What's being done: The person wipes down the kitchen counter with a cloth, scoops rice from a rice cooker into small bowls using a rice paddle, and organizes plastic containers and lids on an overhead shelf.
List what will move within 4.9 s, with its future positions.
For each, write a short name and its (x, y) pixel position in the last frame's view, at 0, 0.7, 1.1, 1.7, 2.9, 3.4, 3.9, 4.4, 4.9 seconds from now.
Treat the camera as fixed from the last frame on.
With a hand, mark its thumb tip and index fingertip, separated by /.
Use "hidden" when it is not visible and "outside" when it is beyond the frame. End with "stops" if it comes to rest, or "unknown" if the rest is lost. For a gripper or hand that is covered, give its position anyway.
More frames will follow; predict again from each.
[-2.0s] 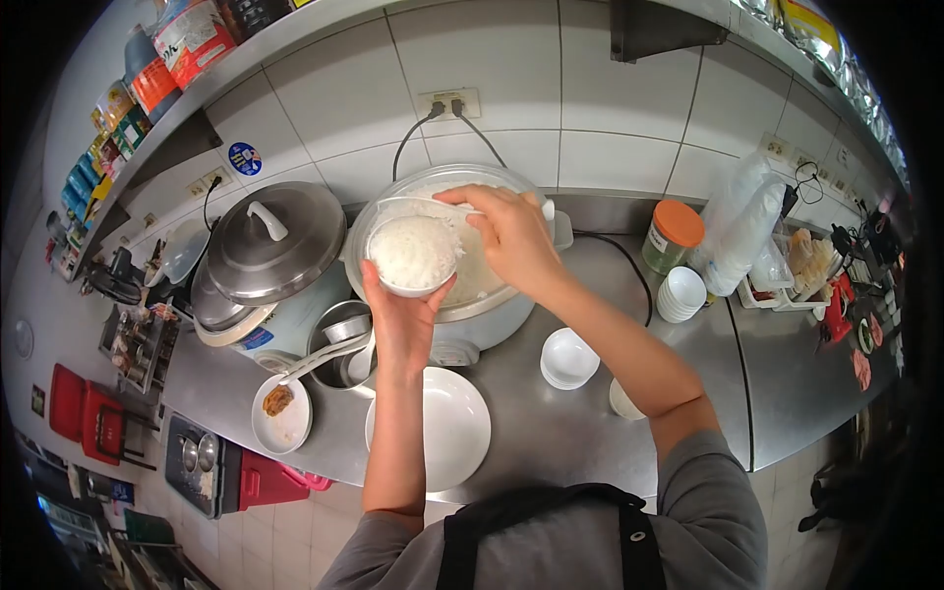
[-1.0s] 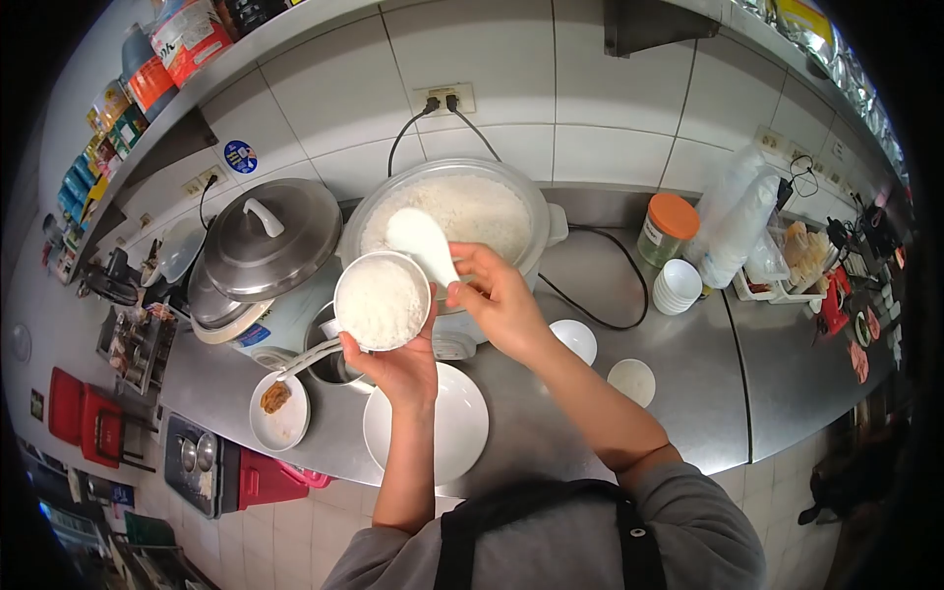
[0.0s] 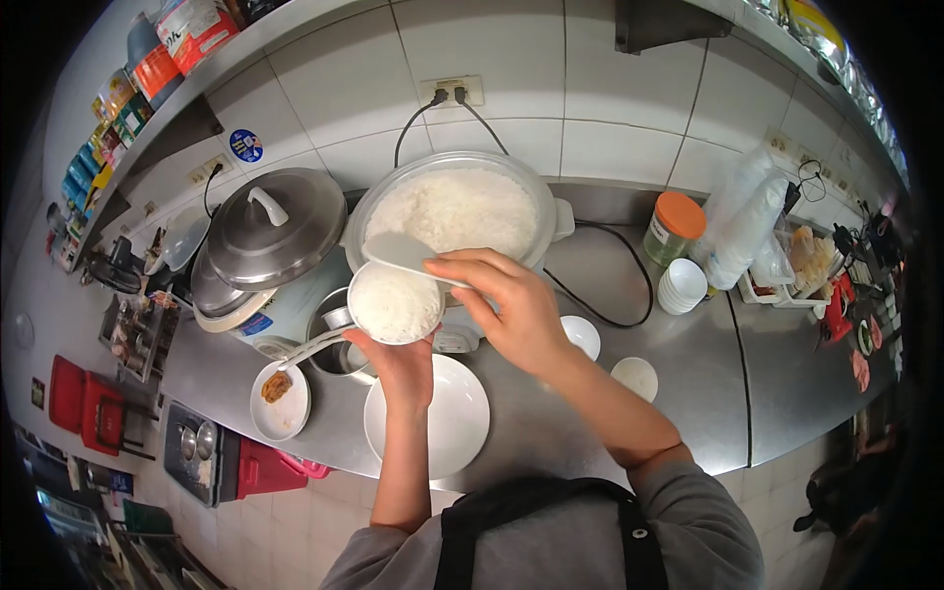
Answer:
white paper bowl of rice: (395, 301) (411, 308) (370, 320) (299, 400) (274, 461) (313, 457) (406, 420) (671, 481) (797, 486)
white rice paddle: (410, 257) (425, 275) (414, 268) (295, 375) (363, 342) (363, 342) (363, 342) hidden hidden
steel rice cooker lid: (276, 227) (276, 227) (276, 227) (276, 227) (380, 209) (441, 219) (450, 216) stops
left hand: (337, 331)/(385, 278) (347, 317)/(415, 281) (327, 366)/(358, 297) (265, 426)/(289, 375) (250, 478)/(270, 440) (275, 466)/(311, 428) (353, 411)/(416, 391) (596, 437)/(625, 434) (660, 410)/(631, 375)
right hand: (460, 294)/(433, 269) (478, 292)/(445, 284) (449, 329)/(427, 296) (319, 376)/(287, 372) (363, 176)/(393, 173) (430, 189)/(452, 188) (417, 458)/(388, 364) (618, 504)/(689, 439) (756, 504)/(804, 468)

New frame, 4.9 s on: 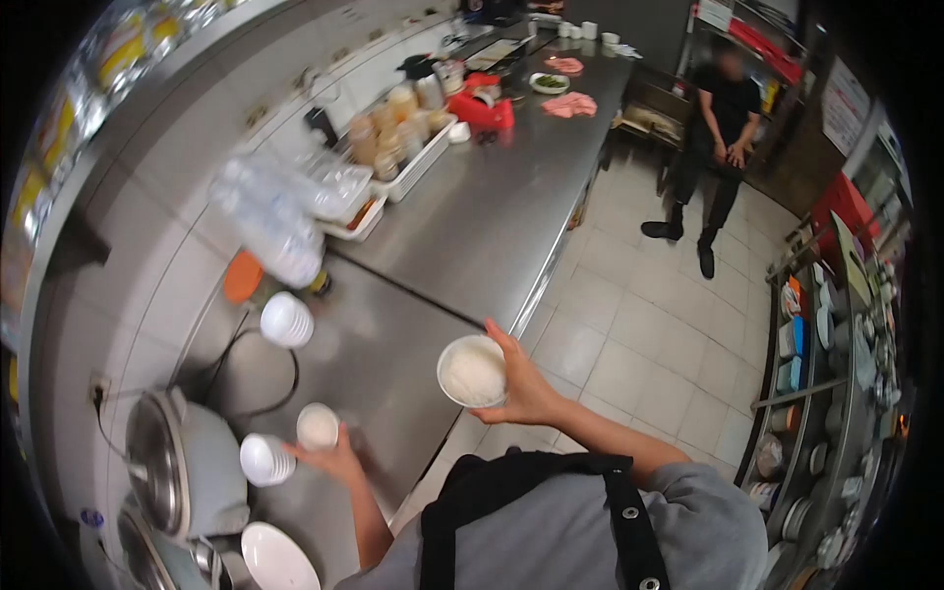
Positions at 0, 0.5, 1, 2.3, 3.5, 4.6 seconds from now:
white paper bowl of rice: (474, 370) (608, 243) (660, 158) (600, 75) (548, 52) (548, 52)
white paper bowl of rice: (317, 428) (394, 316) (538, 188) (601, 96) (538, 62) (538, 62)
pink cloth: (563, 65) (563, 65) (563, 65) (563, 65) (595, 70) (573, 85)
left hand: (343, 428)/(283, 445) (421, 318)/(356, 306) (561, 193)/(520, 159) (614, 100)/(591, 79) (584, 78)/(574, 67) (576, 108)/(562, 104)
right hand: (477, 413)/(491, 321) (598, 273)/(640, 212) (653, 175)/(686, 144) (605, 83)/(601, 61) (604, 81)/(591, 73) (559, 79)/(557, 86)

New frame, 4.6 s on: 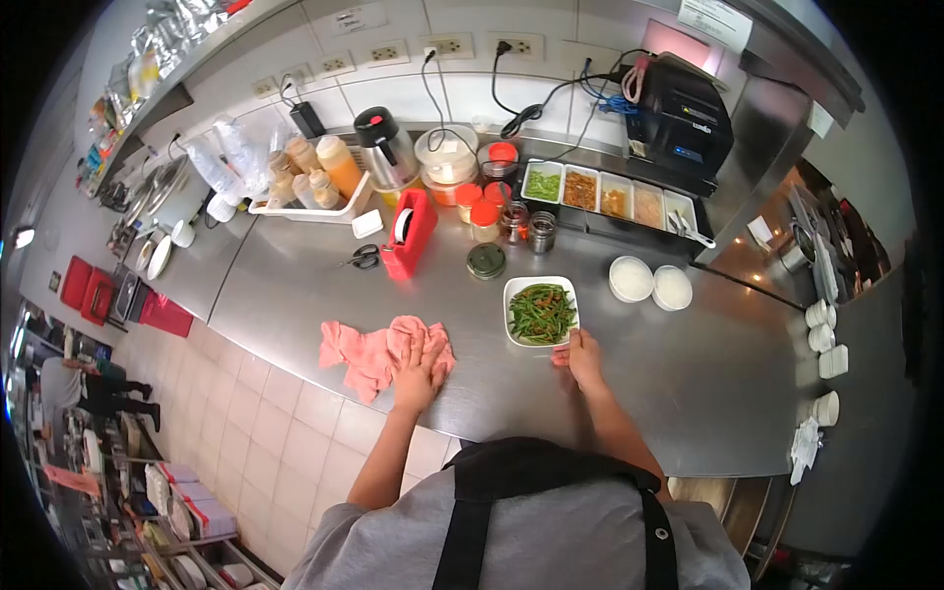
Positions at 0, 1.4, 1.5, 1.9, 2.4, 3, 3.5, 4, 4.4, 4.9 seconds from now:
white square dish of green beans: (541, 313) (628, 343) stops
stack of dark green saucers: (485, 261) (486, 228) (439, 57) outside outside stops
orange utility knife: hidden outside outside outside outside (744, 121) (632, 121) (640, 122) (640, 122) (639, 136)
left hand: (445, 368)/(442, 341) (504, 238)/(481, 207) (477, 89)/(439, 45) outside outside (414, 364)/(409, 352) (365, 389)/(360, 375) (351, 385)/(347, 371) (366, 376)/(365, 361) (353, 384)/(352, 373)
right hand: (575, 330)/(565, 332) (701, 340)/(708, 318) (710, 340)/(714, 320) (732, 325)/(732, 308) outside (751, 177)/(770, 125) (620, 144)/(629, 131) (618, 141)/(620, 139) (617, 140)/(618, 134) (695, 74)/(708, 83)

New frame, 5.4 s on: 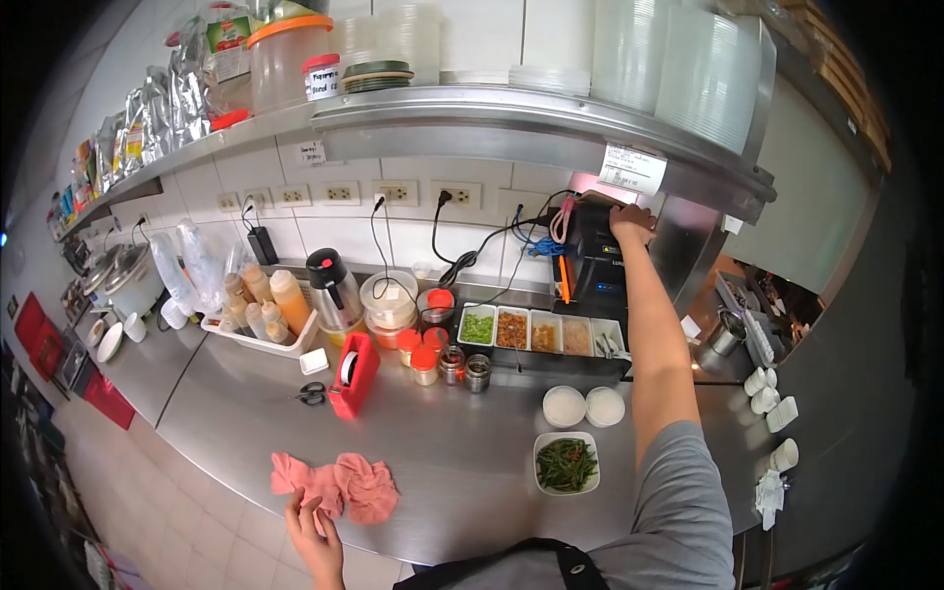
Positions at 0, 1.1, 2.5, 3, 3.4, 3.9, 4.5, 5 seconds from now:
tall stack of clear plastic containers: (630, 52) (630, 52) (630, 52) (630, 52) (630, 52) (652, 42) (686, 53) (677, 51)
wide stack of clear plastic containers: (708, 77) (708, 77) (708, 77) (708, 77) (733, 96) (730, 96) (728, 95) (734, 89)
left hand: (318, 512)/(319, 502) (295, 420)/(298, 402) (271, 419)/(273, 405) (288, 333)/(292, 311) (615, 39)/(600, 16) (638, 72)/(623, 66) (670, 94)/(667, 72) outside
right hand: (618, 207)/(631, 214) (540, 91)/(541, 62) (403, 58)/(401, 48) (676, 58)/outside (727, 79)/(767, 40) (745, 86)/(773, 45) (739, 58)/(762, 36) (749, 78)/(776, 46)

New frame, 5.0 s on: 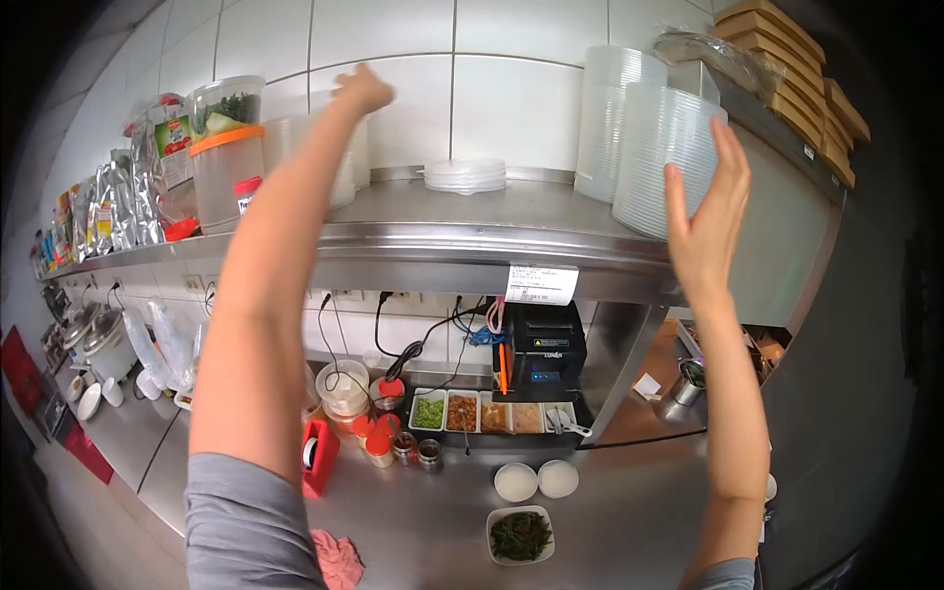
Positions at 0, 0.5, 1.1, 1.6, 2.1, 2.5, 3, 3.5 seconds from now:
low stack of clear plastic lids: (465, 176) (451, 175) (508, 177) (508, 177) (508, 177) (508, 177) hidden hidden
stack of translucent deli cups: (351, 147) (351, 147) (351, 147) (351, 147) (357, 144) (353, 145) (385, 139) (419, 144)
left hand: (386, 92)/(356, 69) (332, 125)/(325, 95) (178, 231)/(193, 199) (248, 199)/(235, 164) (293, 214)/(281, 163) (296, 216)/(279, 169) (287, 208)/(277, 168) (265, 196)/(259, 159)
right hand: (669, 167)/(704, 119) (449, 179)/(454, 159) (427, 156)/(440, 133) (251, 224)/(289, 193) (310, 149)/(315, 97) (311, 155)/(317, 103) (359, 147)/(353, 100) (393, 144)/(387, 94)

